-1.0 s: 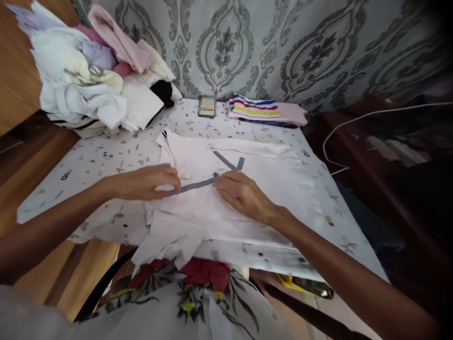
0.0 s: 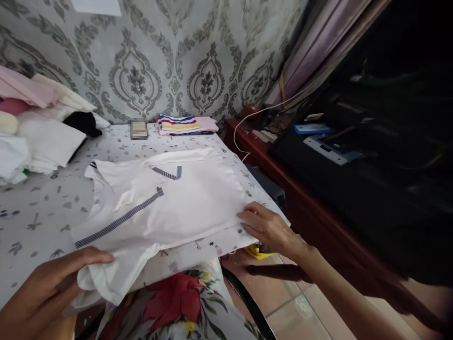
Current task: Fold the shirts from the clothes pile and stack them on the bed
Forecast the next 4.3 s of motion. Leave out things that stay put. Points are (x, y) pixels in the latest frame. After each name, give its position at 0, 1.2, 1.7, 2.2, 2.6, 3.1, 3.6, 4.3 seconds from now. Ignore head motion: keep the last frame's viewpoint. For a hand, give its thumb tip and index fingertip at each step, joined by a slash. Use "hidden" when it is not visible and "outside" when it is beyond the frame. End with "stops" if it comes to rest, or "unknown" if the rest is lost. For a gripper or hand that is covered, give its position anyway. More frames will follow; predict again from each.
white shirt with striped trim: (163, 203) (164, 187) (157, 188) (162, 187) (164, 185) (168, 189) (173, 186) (171, 190)
left hand: (84, 269)/(109, 254) (120, 176)/(124, 168) (106, 207)/(104, 203) (92, 208)/(85, 222) (92, 214)/(94, 210) (115, 173)/(114, 174) (132, 186)/(136, 175) (142, 183)/(137, 170)
right hand: (244, 222)/(238, 217) (169, 178)/(165, 162) (108, 160)/(127, 166) (113, 166)/(119, 172) (125, 158)/(128, 166) (145, 168)/(136, 164) (142, 182)/(133, 172) (192, 158)/(194, 152)

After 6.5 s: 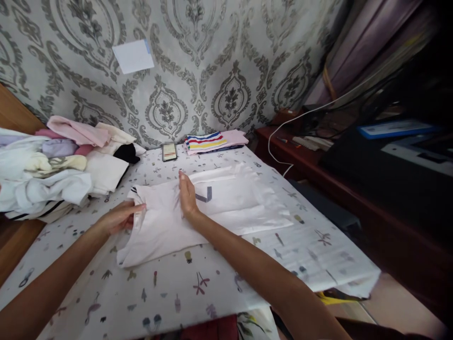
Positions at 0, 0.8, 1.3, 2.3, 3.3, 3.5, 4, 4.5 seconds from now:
white shirt with striped trim: (202, 210) (231, 207) (227, 204) (224, 205) (255, 194) (254, 191) (250, 196) (248, 193)
left hand: (150, 205)/(144, 208) (216, 169)/(209, 176) (216, 206)/(209, 186) (183, 191)/(178, 188) (261, 193)/(263, 186) (273, 213)/(267, 191) (292, 245)/(283, 213) (287, 240)/(284, 218)

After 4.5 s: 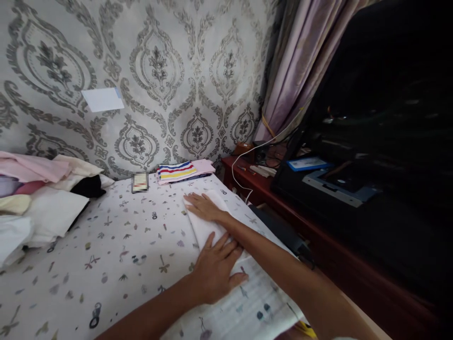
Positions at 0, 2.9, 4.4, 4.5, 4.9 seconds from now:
white shirt with striped trim: (212, 225) (178, 168) stops
light pink garment: (34, 167) (34, 167) outside outside outside
left hand: (246, 275)/(243, 250) (164, 178)/(164, 173) unknown
right hand: (187, 206)/(185, 196) (178, 162)/(177, 157) (141, 217)/(137, 220) stops

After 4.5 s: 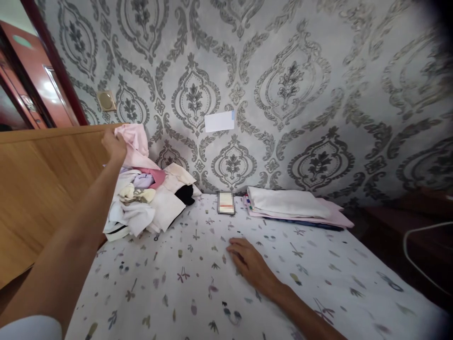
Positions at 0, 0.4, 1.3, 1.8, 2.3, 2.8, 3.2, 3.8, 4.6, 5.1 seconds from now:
light pink garment: (135, 144) (133, 170) stops
cream sleeveless lace-trimmed top: (177, 178) (177, 178) (157, 129) (194, 165) (244, 296) (232, 309) (230, 322) outside outside outside
left hand: (118, 135)/(119, 133) (160, 171)/(161, 170) (127, 81)/(128, 81) (196, 53)/(209, 45) (238, 150)/(246, 138) (199, 291)/(192, 287) outside outside outside outside
right hand: (233, 253)/(225, 251) (233, 252)/(226, 251) (229, 246)/(224, 240) (192, 236)/(206, 213) outside outside outside unknown

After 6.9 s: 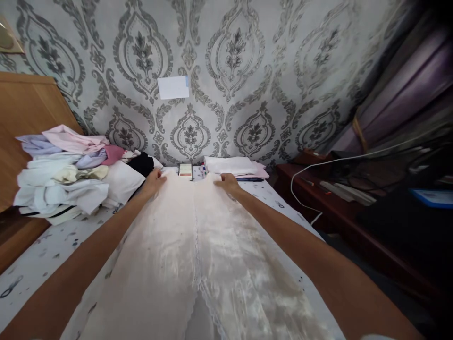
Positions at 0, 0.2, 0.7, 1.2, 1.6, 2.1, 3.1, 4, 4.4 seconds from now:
cream sleeveless lace-trimmed top: (196, 250) (196, 245) (195, 258) (195, 258) (195, 258) (197, 264) (203, 266) (201, 272) (204, 271)
left hand: (166, 175)/(164, 175) (165, 177)/(165, 176) (177, 215)/(177, 202) (176, 240)/(178, 220) (193, 285)/(201, 249) outside (246, 323)/(245, 299) outside/(266, 325) outside
right hand: (215, 182)/(219, 183) (218, 180)/(218, 178) (214, 212)/(211, 201) (243, 241)/(237, 226) (282, 303)/(275, 270) outside/(312, 304) outside outside outside

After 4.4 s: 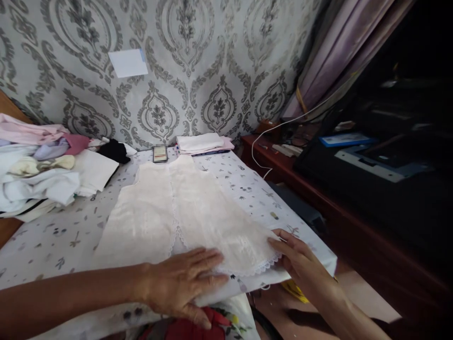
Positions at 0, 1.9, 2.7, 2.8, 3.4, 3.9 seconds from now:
cream sleeveless lace-trimmed top: (178, 222) (169, 229) (168, 228) (169, 224) (166, 228) (166, 228)
right hand: (263, 234)/(265, 239) (211, 278)/(193, 271) (225, 240)/(217, 231) (230, 251)/(234, 259) (228, 264)/(218, 245) (213, 284)/(197, 259)

